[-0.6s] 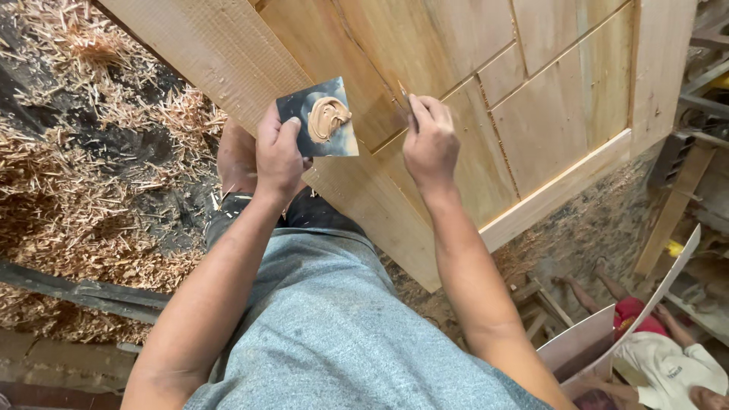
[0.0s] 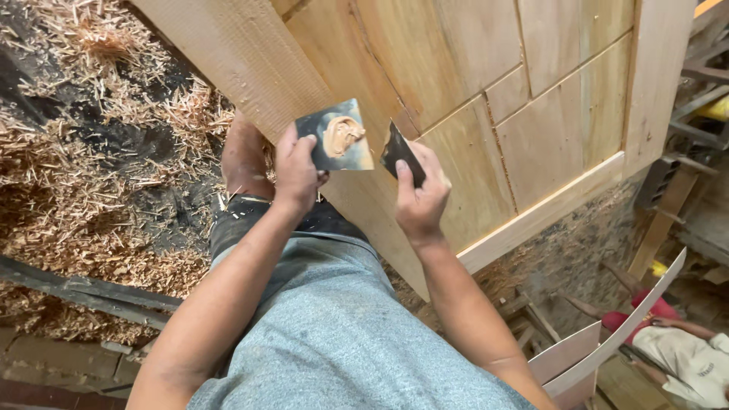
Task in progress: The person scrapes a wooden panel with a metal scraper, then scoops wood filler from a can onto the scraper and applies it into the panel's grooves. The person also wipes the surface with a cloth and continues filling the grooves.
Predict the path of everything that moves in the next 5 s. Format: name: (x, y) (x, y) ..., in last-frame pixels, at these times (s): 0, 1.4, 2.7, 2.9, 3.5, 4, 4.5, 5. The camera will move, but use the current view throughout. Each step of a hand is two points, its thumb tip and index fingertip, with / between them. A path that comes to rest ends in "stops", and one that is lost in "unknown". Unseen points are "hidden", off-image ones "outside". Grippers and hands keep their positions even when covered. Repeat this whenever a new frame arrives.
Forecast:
dark metal plate with a blob of wood filler: (335, 138) (271, 102) (275, 98) (273, 101) (283, 114) (305, 118) (391, 150) (344, 132)
small blue-grey metal scraper: (400, 154) outside (352, 5) (355, 11) (400, 96) (435, 140) (422, 202) (434, 154)
left hand: (312, 136)/(321, 124) (246, 101)/(257, 82) (249, 99)/(261, 81) (247, 101)/(260, 80) (257, 115)/(268, 95) (278, 121)/(292, 107) (366, 147)/(377, 137) (316, 131)/(326, 120)
right hand: (398, 164)/(398, 147) outside (376, 13)/outside (384, 22)/(354, 6) (412, 111)/(391, 97) (444, 153)/(430, 142) (419, 208)/(420, 193) (445, 150)/(446, 147)

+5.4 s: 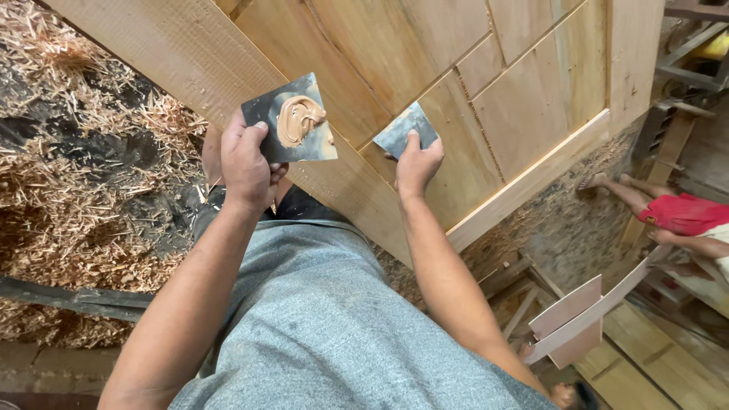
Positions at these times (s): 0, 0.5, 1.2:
dark metal plate with a blob of wood filler: (289, 120) (282, 106) (283, 103)
small blue-grey metal scraper: (407, 133) (405, 130) (444, 108)
left hand: (260, 124)/(269, 111) (252, 109)/(261, 97) (254, 106)/(263, 92)
right hand: (414, 128)/(415, 127) (413, 123)/(413, 120) (451, 108)/(453, 108)

